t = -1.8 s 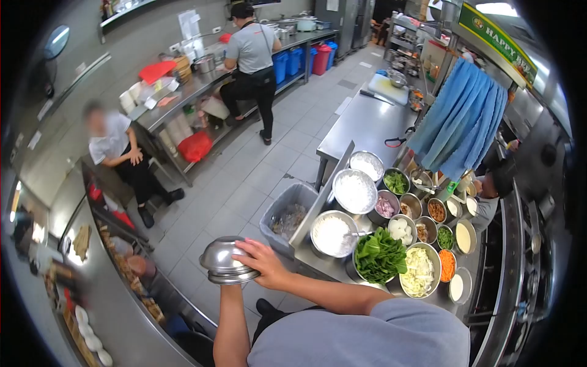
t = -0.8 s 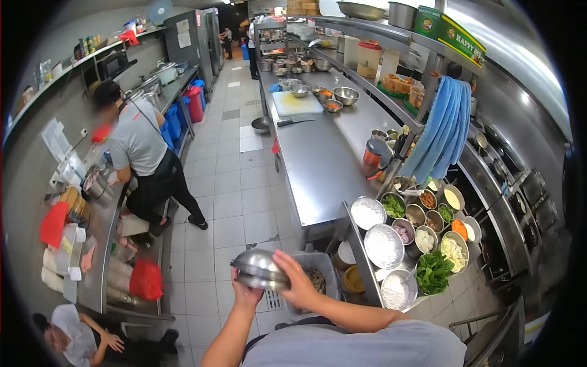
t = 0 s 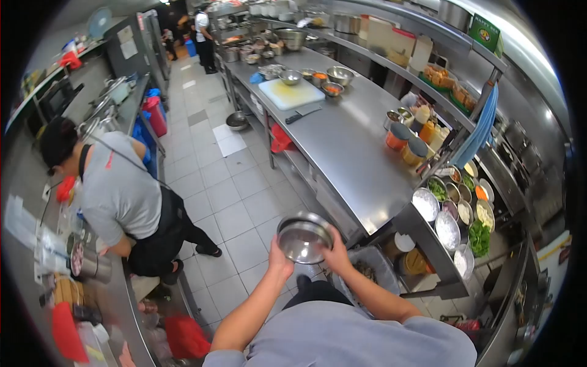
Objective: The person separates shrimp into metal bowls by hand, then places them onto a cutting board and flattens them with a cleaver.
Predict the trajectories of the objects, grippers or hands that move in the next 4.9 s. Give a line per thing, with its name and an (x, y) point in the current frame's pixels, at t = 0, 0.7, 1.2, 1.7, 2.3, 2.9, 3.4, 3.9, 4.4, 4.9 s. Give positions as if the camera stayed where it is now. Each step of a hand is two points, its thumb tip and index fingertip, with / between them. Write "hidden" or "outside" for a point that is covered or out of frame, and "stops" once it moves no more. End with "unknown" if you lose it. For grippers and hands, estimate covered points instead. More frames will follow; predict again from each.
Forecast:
stack of small steel bowls: (305, 239) (354, 165) (352, 148) stops
left hand: (275, 234)/(289, 229) (244, 154)/(249, 157) (230, 121)/(233, 124) (245, 81)/(242, 86) (251, 72)/(253, 73) (259, 66)/(260, 66) stops
right hand: (319, 246)/(329, 225) (352, 170)/(351, 173) (255, 114)/(255, 117) (249, 79)/(237, 82) (257, 72)/(259, 73) (260, 74)/(262, 72) (266, 61)/(267, 60) (259, 70)/(262, 68) stops

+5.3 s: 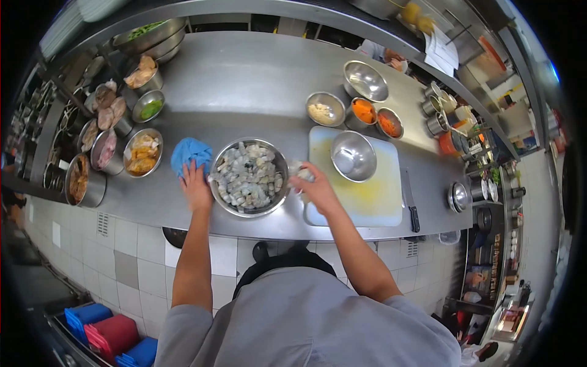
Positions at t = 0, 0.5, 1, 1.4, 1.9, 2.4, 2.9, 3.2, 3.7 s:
handful of raw shrimp: (301, 176) (348, 158) (348, 158) (348, 158) (348, 158) hidden hidden hidden hidden
handful of raw shrimp: hidden hidden hidden hidden hidden (266, 184) (330, 158) (337, 156) hidden
right hand: (291, 180)/(293, 168) (361, 138)/(362, 130) (271, 164)/(258, 153) (275, 156)/(276, 145) (279, 168)/(274, 158) (268, 189)/(267, 177) (328, 154)/(328, 143) (327, 158)/(328, 148) (249, 207)/(251, 197)

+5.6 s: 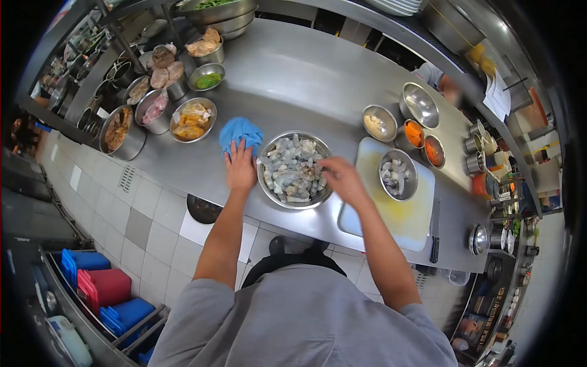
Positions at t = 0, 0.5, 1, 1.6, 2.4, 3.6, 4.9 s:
handful of raw shrimp: hidden (288, 166) (282, 164) (340, 167) hidden hidden hidden
right hand: (327, 173)/(323, 160) (294, 168)/(286, 163) (279, 174)/(279, 159) (334, 164)/(340, 153) (298, 191)/(302, 183) (301, 164)/(303, 159) (313, 179)/(310, 166)

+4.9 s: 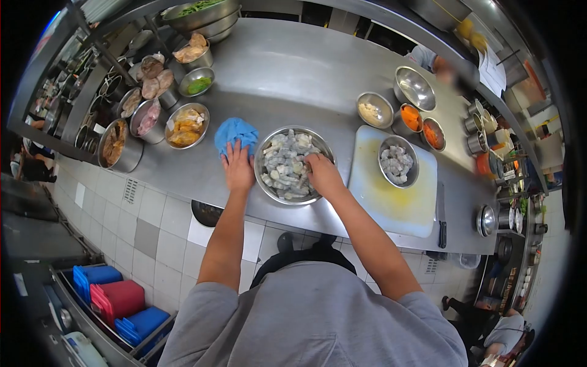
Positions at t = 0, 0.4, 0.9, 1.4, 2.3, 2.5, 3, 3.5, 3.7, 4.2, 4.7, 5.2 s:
handful of raw shrimp: hidden (323, 158) (302, 180) (295, 151) (403, 158) (402, 154) hidden hidden hidden hidden hidden hidden
handful of raw shrimp: hidden hidden hidden hidden hidden hidden (296, 175) (297, 172) (297, 171) (294, 154) (322, 180) (402, 155)
right hand: (311, 172)/(307, 160) (312, 164)/(310, 158) (300, 181)/(298, 173) (297, 156)/(297, 146) (393, 155)/(394, 149) (390, 154)/(398, 144) (300, 179)/(295, 172) (291, 180)/(283, 168) (297, 178)/(293, 167) (293, 161)/(294, 143) (315, 166)/(309, 151) (398, 154)/(402, 145)

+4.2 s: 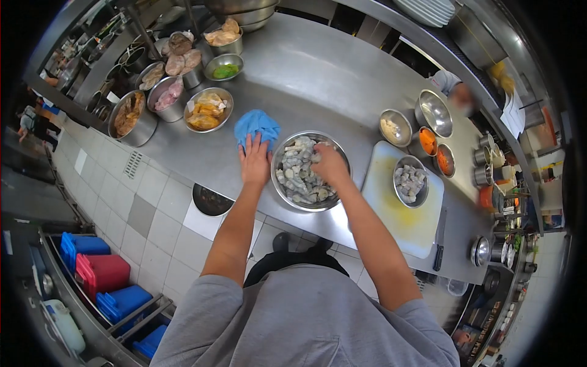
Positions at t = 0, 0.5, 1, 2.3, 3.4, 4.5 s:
handful of raw shrimp: (315, 158) (340, 188) (418, 176) hidden hidden hidden
right hand: (312, 164)/(316, 147) (337, 173)/(331, 157) (414, 174)/(419, 167) (325, 161)/(326, 153) (309, 158)/(308, 150) (346, 180)/(345, 171)

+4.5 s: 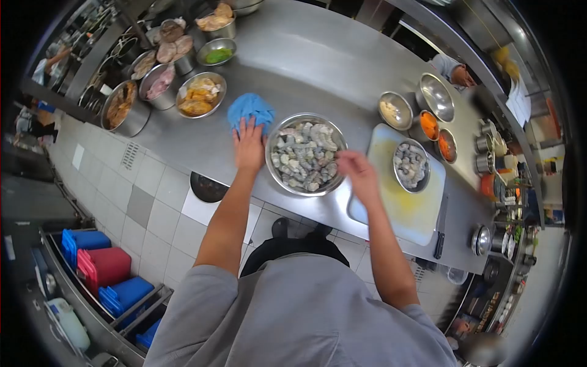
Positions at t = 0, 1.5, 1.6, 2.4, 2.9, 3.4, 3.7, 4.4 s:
handful of raw shrimp: hidden hidden hidden hidden (306, 160) (371, 161) (411, 166) hidden
right hand: (344, 163)/(342, 154) (304, 187)/(306, 171) (304, 182)/(307, 168) (322, 171)/(320, 167) (312, 157)/(309, 150) (364, 161)/(372, 158) (411, 170)/(417, 155) (319, 147)/(317, 129)

